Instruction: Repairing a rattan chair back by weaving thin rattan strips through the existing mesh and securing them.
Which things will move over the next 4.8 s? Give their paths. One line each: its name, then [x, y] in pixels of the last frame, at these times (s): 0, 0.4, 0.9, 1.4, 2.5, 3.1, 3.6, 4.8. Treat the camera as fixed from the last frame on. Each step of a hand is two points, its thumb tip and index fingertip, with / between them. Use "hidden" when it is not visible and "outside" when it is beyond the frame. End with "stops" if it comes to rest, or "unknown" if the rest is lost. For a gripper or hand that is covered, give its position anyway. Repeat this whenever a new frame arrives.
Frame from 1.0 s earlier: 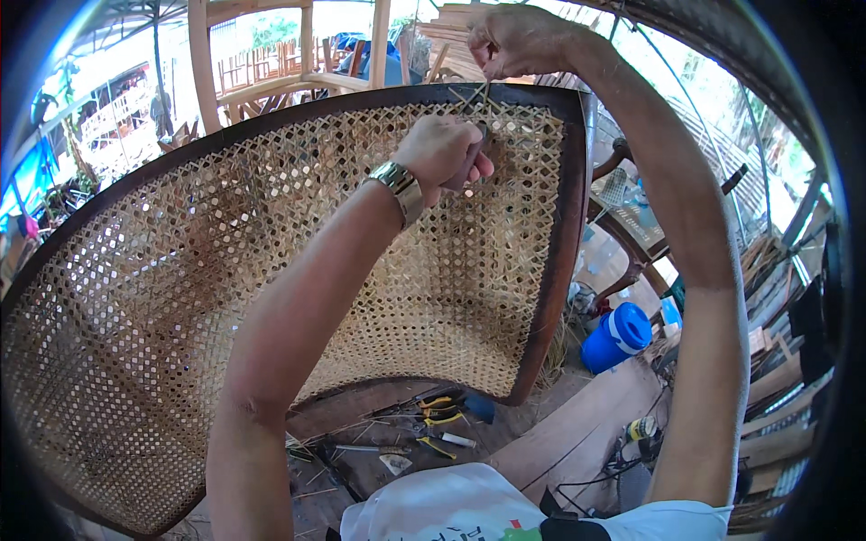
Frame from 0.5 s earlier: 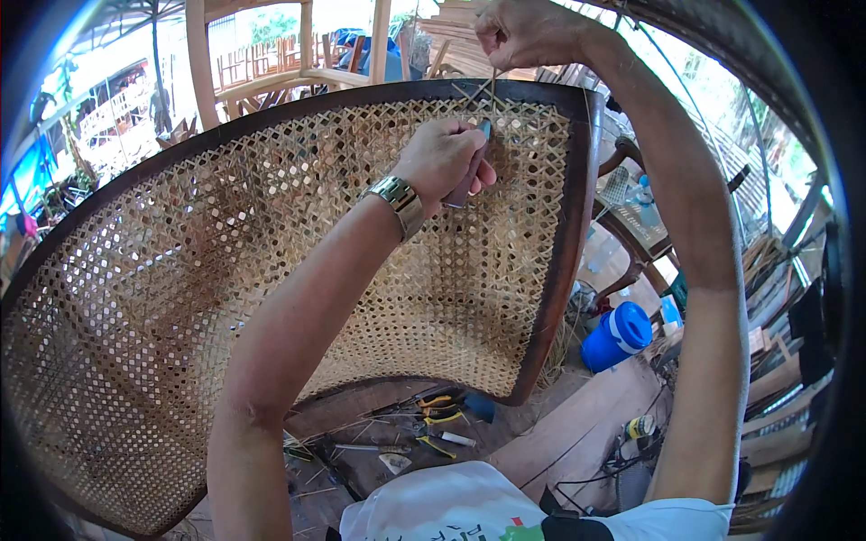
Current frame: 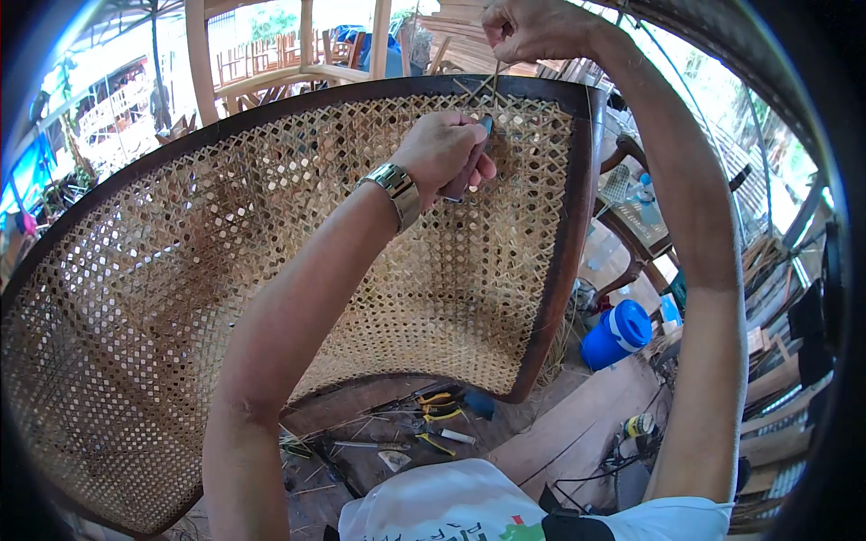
weaving needle tool with dark red handle: [471, 160] [473, 160] [474, 159] [472, 158] [335, 339] [340, 390] [319, 412] [306, 425]
yellow-handled pruning shears: [432, 429] [432, 429] [432, 429] [432, 429] [432, 429] [432, 429] [432, 429] [399, 511]
left hand: [462, 136]/[460, 149] [466, 135]/[462, 149] [468, 135]/[464, 150] [466, 134]/[462, 148] [326, 330]/[321, 349] [321, 398]/[325, 403] [301, 423]/[306, 427] [291, 427]/[291, 438]
right hand: [505, 62]/[504, 55] [503, 67]/[506, 60] [501, 66]/[505, 58] [504, 74]/[507, 65] [585, 230]/[554, 214] [394, 465]/[398, 446] [406, 452]/[404, 431] [389, 515]/[363, 511]

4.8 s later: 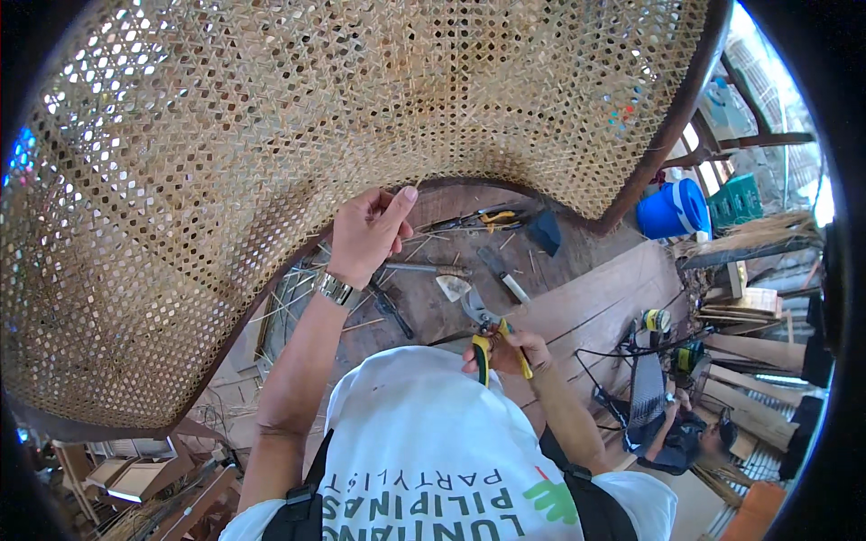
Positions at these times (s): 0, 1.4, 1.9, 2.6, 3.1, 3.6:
weaving needle tool with dark red handle: [405, 193] [356, 308] [516, 219] hidden outside outside
yellow-handled pruning shears: [491, 335] [455, 273] stops
left hand: [385, 193]/[376, 218] [331, 313]/[330, 320] [489, 217]/[484, 227] outside outside outside
right hand: [488, 338]/[449, 335] [415, 242]/[414, 195] [574, 12]/outside unknown

